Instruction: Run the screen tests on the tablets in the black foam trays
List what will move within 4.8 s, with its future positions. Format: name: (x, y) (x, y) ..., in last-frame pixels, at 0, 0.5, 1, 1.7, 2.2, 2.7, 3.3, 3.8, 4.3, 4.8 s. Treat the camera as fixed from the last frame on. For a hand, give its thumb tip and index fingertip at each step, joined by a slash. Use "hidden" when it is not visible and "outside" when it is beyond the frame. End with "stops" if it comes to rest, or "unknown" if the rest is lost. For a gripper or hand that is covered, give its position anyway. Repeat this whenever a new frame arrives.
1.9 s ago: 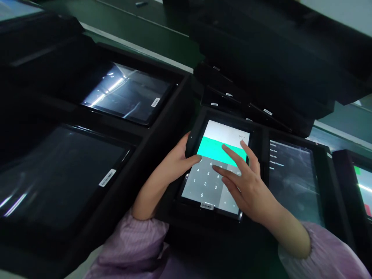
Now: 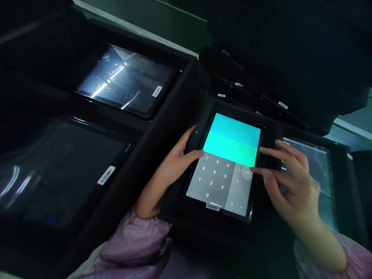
left hand: (207, 147)/(202, 123) (206, 148)/(200, 125) (207, 149)/(198, 127) (210, 153)/(198, 127) (206, 148)/(199, 128) (206, 147)/(199, 129) (205, 147)/(200, 128) (204, 146)/(199, 128) (202, 133)/(200, 127) unknown
right hand: (261, 169)/(248, 171) (257, 163)/(246, 160) (255, 164)/(245, 159) (240, 171)/(226, 161) (250, 163)/(240, 158) (250, 165)/(239, 157) (255, 161)/(245, 152) (251, 156)/(247, 140) (320, 170)/(306, 161) (339, 179)/(318, 164)

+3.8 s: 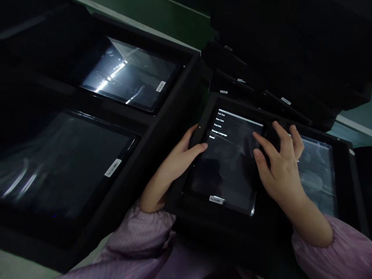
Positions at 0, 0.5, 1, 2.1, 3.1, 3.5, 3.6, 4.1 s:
black foam tray with two tablets: (270, 177) (270, 178) hidden (262, 174) (265, 176) (262, 176) (261, 177) (267, 176)
left hand: (207, 142)/(202, 124) (206, 129)/(203, 123) unknown
right hand: (254, 151)/(250, 136) (322, 165)/(309, 156) (342, 173)/(320, 159) (328, 184)/(300, 179) (337, 166)/(315, 154) (329, 165)/(308, 159) (322, 167)/(304, 163) (332, 169)/(311, 163)

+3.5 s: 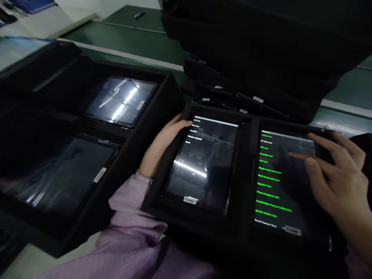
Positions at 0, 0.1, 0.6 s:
left hand: (194, 122)/(193, 117) (193, 124)/(192, 119) (194, 135)/(192, 123)
right hand: (304, 159)/(288, 155) (297, 162)/(284, 159) (307, 163)/(289, 159)

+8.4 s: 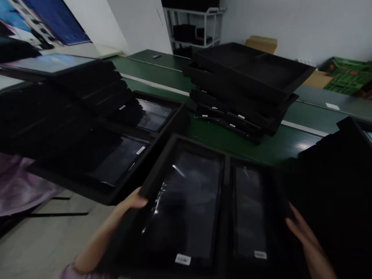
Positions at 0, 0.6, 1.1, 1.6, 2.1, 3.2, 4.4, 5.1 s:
black foam tray with two tablets: (221, 213) (238, 195) (235, 188) (235, 187) (235, 187) (236, 181) (240, 174) (240, 174)
left hand: (162, 187)/(162, 183) (236, 184)/(235, 158) (233, 159)/(233, 139) (233, 158)/(233, 138) (208, 144)/(202, 132) (204, 161)/(194, 141) (199, 181)/(187, 155) (205, 174)/(187, 153)
right hand: (292, 218)/(290, 205) (275, 197)/(287, 202) (275, 179)/(281, 178) (274, 171)/(281, 170) (283, 185)/(285, 189) (293, 203)/(288, 204) (279, 217)/(270, 220) (279, 214)/(270, 208)

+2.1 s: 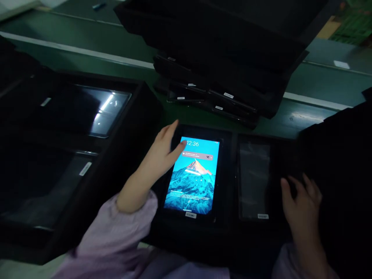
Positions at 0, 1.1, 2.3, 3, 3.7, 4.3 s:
black foam tray with two tablets: (228, 182) (228, 177) (231, 172) stops
left hand: (186, 141)/(178, 123) (187, 160)/(172, 134) (183, 187)/(165, 155) (190, 177)/(165, 152) (181, 177)/(166, 151) (182, 187)/(168, 152)
right hand: (282, 179)/(282, 177) (293, 198)/(286, 194) (278, 216)/(267, 216) (277, 211)/(267, 204) (256, 209)/(247, 204) (263, 208)/(253, 204)

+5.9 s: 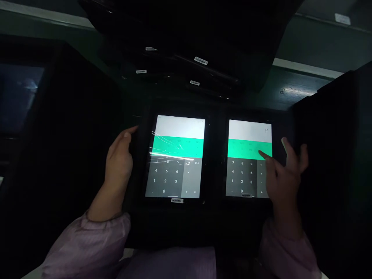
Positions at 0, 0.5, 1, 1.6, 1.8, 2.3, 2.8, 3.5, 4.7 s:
black foam tray with two tablets: (215, 160) (216, 161) (215, 160) (215, 160) (216, 160) (226, 160) stops
left hand: (130, 132)/(141, 129) (132, 131)/(143, 128) (131, 132)/(142, 128) (132, 133)/(142, 128) (133, 131)/(142, 127) (153, 138)/(156, 126) (156, 144)/(157, 128) (169, 156)/(158, 126) (158, 153)/(158, 127)
right hand: (268, 160)/(260, 153) (255, 168)/(243, 166) (260, 164)/(251, 158) (271, 160)/(262, 152) (270, 159)/(262, 152) (219, 166)/(214, 156) (206, 159)/(203, 151) (191, 169)/(185, 161) (204, 161)/(198, 154)

